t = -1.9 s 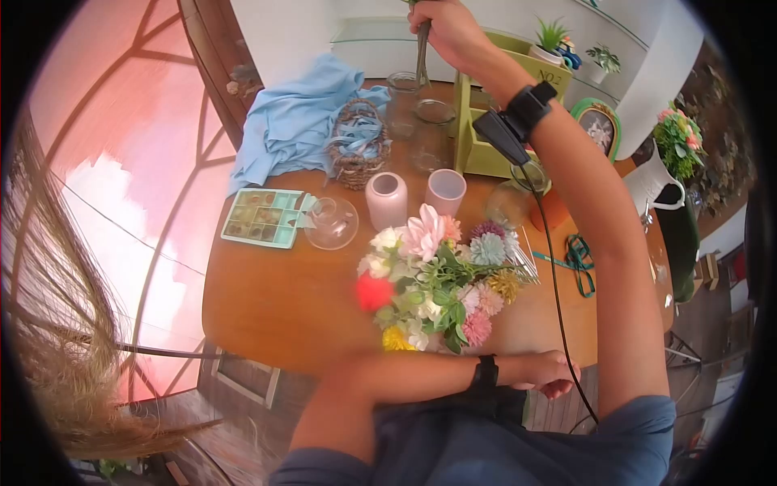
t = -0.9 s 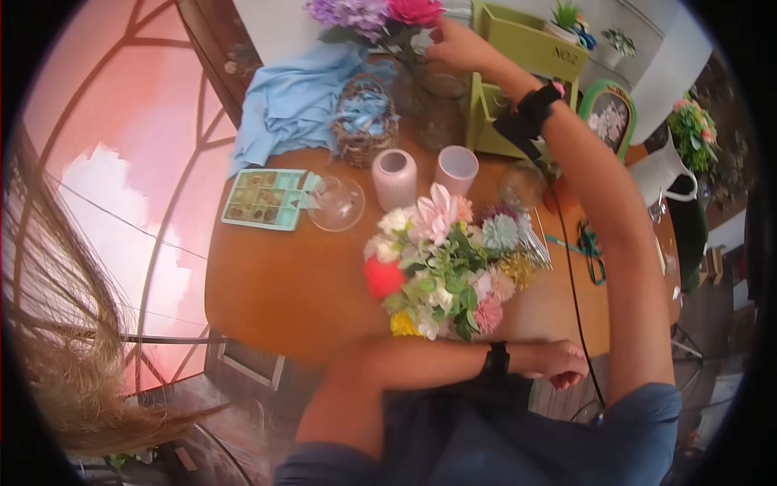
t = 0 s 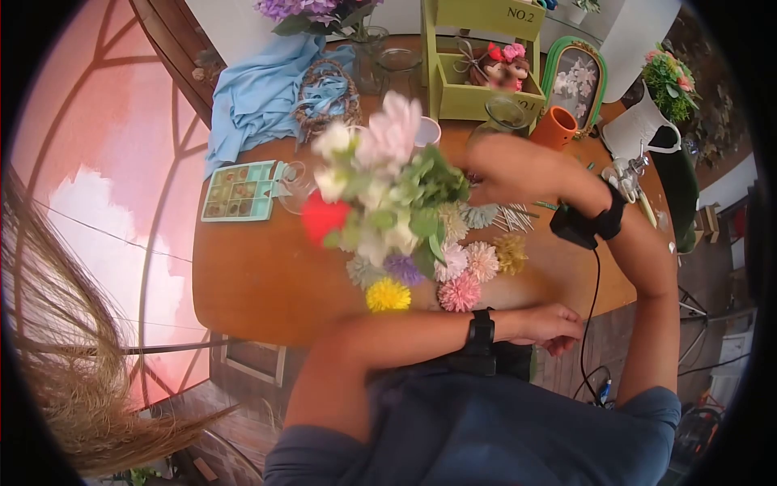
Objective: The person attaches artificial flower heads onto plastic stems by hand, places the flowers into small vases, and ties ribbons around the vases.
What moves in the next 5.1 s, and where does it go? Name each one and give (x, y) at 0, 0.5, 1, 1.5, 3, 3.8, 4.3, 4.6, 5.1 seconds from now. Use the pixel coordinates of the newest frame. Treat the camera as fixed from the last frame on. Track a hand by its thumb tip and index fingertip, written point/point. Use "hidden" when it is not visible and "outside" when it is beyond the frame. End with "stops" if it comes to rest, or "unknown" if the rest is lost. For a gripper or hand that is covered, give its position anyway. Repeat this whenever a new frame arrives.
mixed bouquet with red rose: (382, 182) outside outside (391, 17) (403, 31) stops
gold flower head: (509, 253) (509, 253) (509, 253) (509, 253) (509, 253) (509, 253) (532, 219) (505, 203) (503, 199)
left hand: (580, 335)/(576, 343) (581, 335)/(577, 341) (583, 335)/(575, 343) (582, 333)/(575, 342) (579, 340)/(576, 346) (564, 306)/(573, 285) (539, 224)/(536, 210) (503, 193)/(510, 188) (503, 203)/(505, 182)
right hand: (477, 208)/(463, 182) outside (380, 48)/(388, 45) (406, 45)/(412, 43) (522, 204)/(516, 195) (547, 193)/(548, 194) (544, 197)/(544, 200) (544, 190)/(534, 196) (540, 204)/(535, 204)

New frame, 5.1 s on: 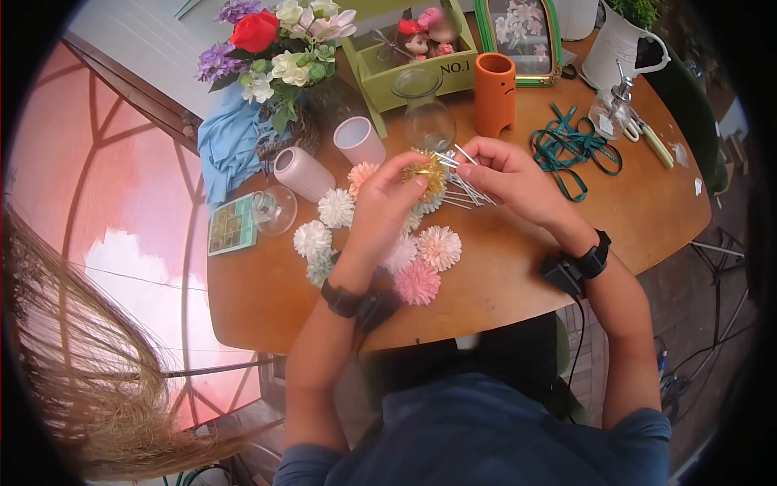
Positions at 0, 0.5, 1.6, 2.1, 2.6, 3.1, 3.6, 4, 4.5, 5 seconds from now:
gold flower head: (426, 175) (422, 173) (419, 170) (441, 141) (467, 105) (463, 111) (439, 128) (431, 143) (431, 128) (449, 123)
light blue flower head: (430, 199) (430, 199) (430, 199) (430, 199) (407, 163) (422, 168) (428, 174) (428, 171) (467, 112) (482, 101)
bunch of white plastic stems: (469, 164) (454, 177) (450, 187) (463, 186) (474, 153) (476, 161) (471, 165) (460, 188) (473, 154) (484, 148)
left hand: (423, 180)/(424, 156) (430, 185)/(416, 158) (415, 187)/(412, 159) (419, 183)/(412, 151) (405, 173)/(402, 153) (400, 166)/(415, 150) (421, 176)/(417, 155) (423, 177)/(416, 152) (422, 180)/(418, 157) (442, 187)/(447, 168)
right hand: (458, 169)/(456, 171) (453, 184)/(463, 200) (455, 180)/(455, 197) (454, 190)/(442, 209) (460, 164)/(459, 173) (458, 175)/(457, 183) (452, 179)/(449, 184) (448, 195)/(446, 205) (464, 158)/(451, 173) (477, 151)/(476, 156)

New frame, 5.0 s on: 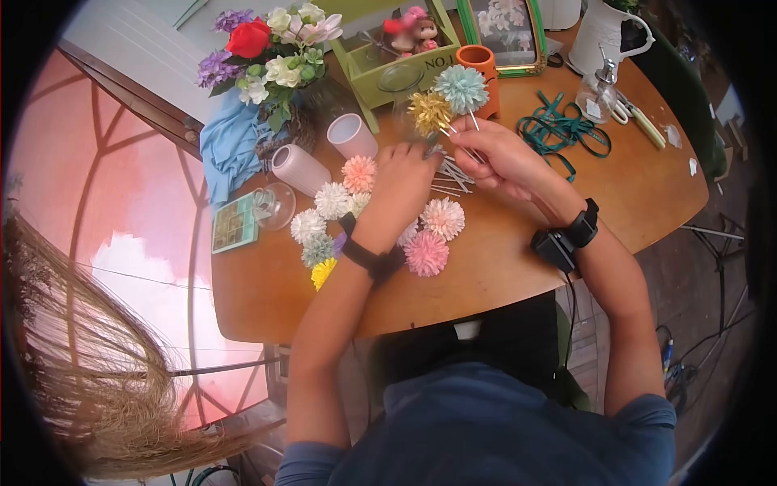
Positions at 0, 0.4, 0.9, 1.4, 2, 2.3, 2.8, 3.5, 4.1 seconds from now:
gold flower head: (430, 112) (428, 110) (409, 135) (408, 137) (414, 131) (419, 166) hidden hidden hidden
light blue flower head: (461, 90) (467, 84) (435, 105) (431, 113) (437, 111) (425, 130) (440, 141) (454, 9) (403, 99)
silver flower head: (431, 147) (404, 139) (398, 167) (394, 169) (394, 156) (397, 165) (426, 149) (410, 143) (399, 139)
bunch of white plastic stems: (464, 132) (462, 131) (447, 150) (444, 155) (444, 158) (434, 171) (439, 173) (471, 54) (429, 133)
clear glass flared vase: (404, 95) (404, 95) (404, 95) (404, 95) (404, 95) (404, 95) (404, 95) (404, 95) (428, 151)
left hand: (430, 174)/(434, 156) (398, 152)/(397, 139) (401, 174)/(394, 156) (403, 176)/(395, 160) (389, 176)/(385, 163) (394, 171)/(384, 157) (427, 147)/(423, 129) (451, 4)/(437, 0) (375, 99)/(389, 94)
right hand: (457, 136)/(457, 141) (456, 138)/(458, 136) (441, 164)/(443, 159) (440, 172)/(437, 162) (436, 157)/(432, 166) (431, 179)/(434, 198) (443, 175)/(462, 198) (478, 122)/(456, 132) (457, 153)/(436, 173)

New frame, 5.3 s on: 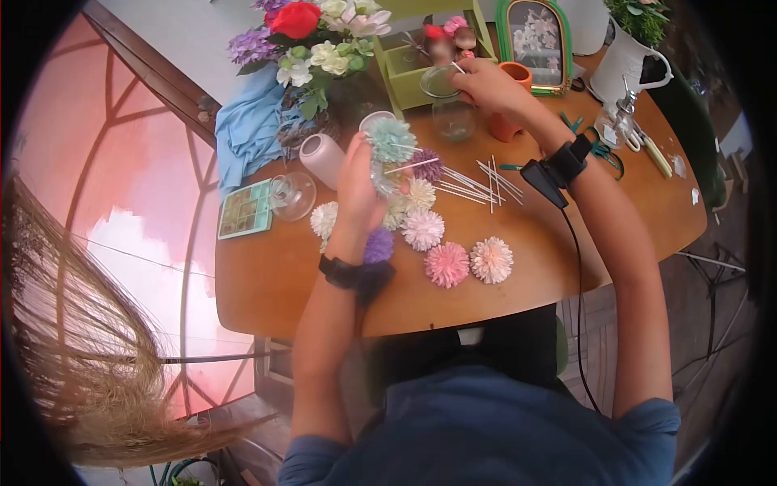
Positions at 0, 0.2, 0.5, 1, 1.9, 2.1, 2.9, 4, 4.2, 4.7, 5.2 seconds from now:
gold flower head: (396, 177) (400, 181) (402, 183) (402, 178) (426, 184) (427, 186) hidden hidden hidden hidden (439, 134)
light blue flower head: (391, 139) (403, 144) (407, 148) (405, 143) (422, 152) (424, 154) (421, 155) (476, 139) (482, 133) (499, 18) (446, 98)
silver flower head: (382, 180) (386, 184) (386, 187) (386, 185) (408, 191) (409, 192) (425, 198) (447, 152) (457, 131) outside (419, 130)
bunch of white plastic stems: (412, 162) (415, 171) (417, 184) (408, 171) (442, 180) (448, 182) (463, 176) (478, 175) (482, 165) (514, 55) (457, 91)
left hand: (366, 136)/(390, 129) (371, 135)/(404, 137) (377, 138)/(412, 138) (384, 142)/(408, 140) (406, 150)/(421, 146) (407, 149)/(423, 145) (422, 160)/(410, 142) (477, 160)/(477, 126) (487, 137)/(478, 120) (511, 7)/(494, 5) (424, 91)/(446, 91)
right hand: (455, 80)/(456, 85) (441, 74)/(447, 84) (432, 75)/(436, 77) (449, 69)/(454, 61) (451, 195)/(453, 198) (451, 194)/(452, 196) (454, 187)/(443, 196) (470, 180)/(456, 200) (473, 180)/(460, 195) (504, 131)/(485, 127) (470, 155)/(450, 155)

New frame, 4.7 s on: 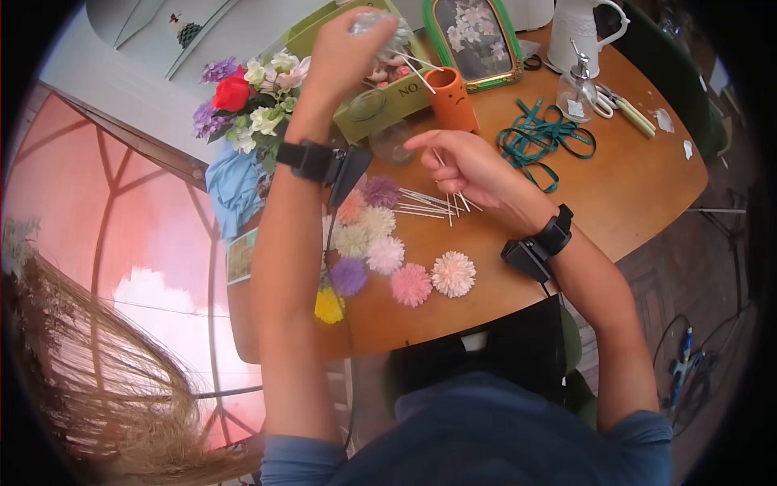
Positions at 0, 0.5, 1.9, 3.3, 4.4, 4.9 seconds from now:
gold flower head: hidden (358, 173) (377, 205) hidden hidden (413, 73)
light blue flower head: (388, 36) (353, 139) (369, 175) (383, 163) (443, 50) (442, 64)
silver flower head: (368, 24) (337, 175) (359, 205) (365, 183) hidden (429, 84)
bunch of white plastic stems: (416, 68) (362, 129) (383, 196) (394, 202) hidden (449, 86)
left hand: (392, 21)/(384, 23) (329, 141)/(350, 133) (343, 179)/(363, 168) (385, 182)/(378, 152) (444, 58)/(439, 32) (416, 192)/(408, 157)
right hand: (428, 148)/(410, 149) (400, 180)/(384, 185) (396, 208)/(386, 225) (398, 192)/(384, 207) (409, 172)/(399, 182) (450, 191)/(454, 184)

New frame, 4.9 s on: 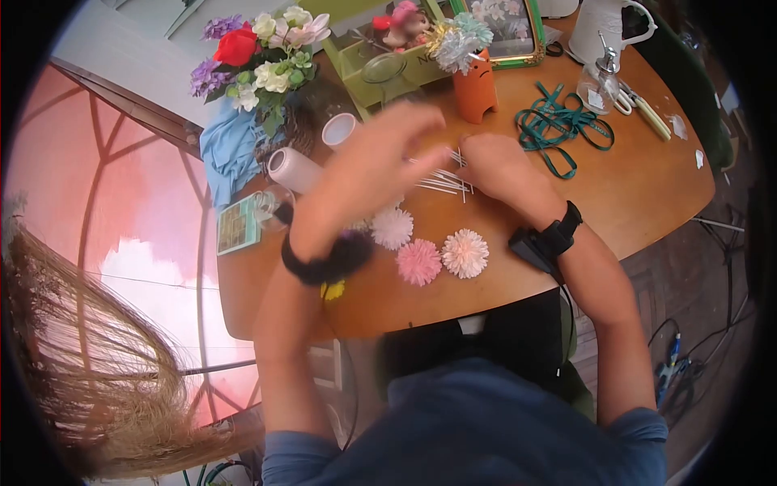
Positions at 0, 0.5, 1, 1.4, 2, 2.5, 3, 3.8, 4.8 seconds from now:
pale peach flower head: (465, 253) (444, 211) (370, 168) (373, 173) (371, 176) (382, 174) (402, 123) (392, 136) (399, 155)
pink flower head: (419, 261) (419, 261) (419, 261) (419, 261) (419, 261) (419, 261) (418, 231) (385, 178) (403, 194)
bunch of white plastic stems: (460, 159) (443, 152) (414, 137) (405, 163) (416, 157) (418, 180) (422, 150) (418, 166) (426, 183)
left hand: (441, 161)/(433, 123) (429, 233)/(438, 199) (359, 171)/(378, 160) (358, 171)/(373, 156) (358, 172)/(370, 155) (377, 185)/(372, 156) (397, 242)/(406, 215) (355, 181)/(378, 165) (389, 195)/(389, 165)
right hand: (467, 166)/(471, 160) (460, 160)/(460, 154) (427, 147)/(426, 147) (409, 176)/(414, 172) (414, 175)/(419, 170) (405, 188)/(400, 182) (414, 160)/(400, 166) (407, 177)/(407, 183) (411, 197)/(421, 206)

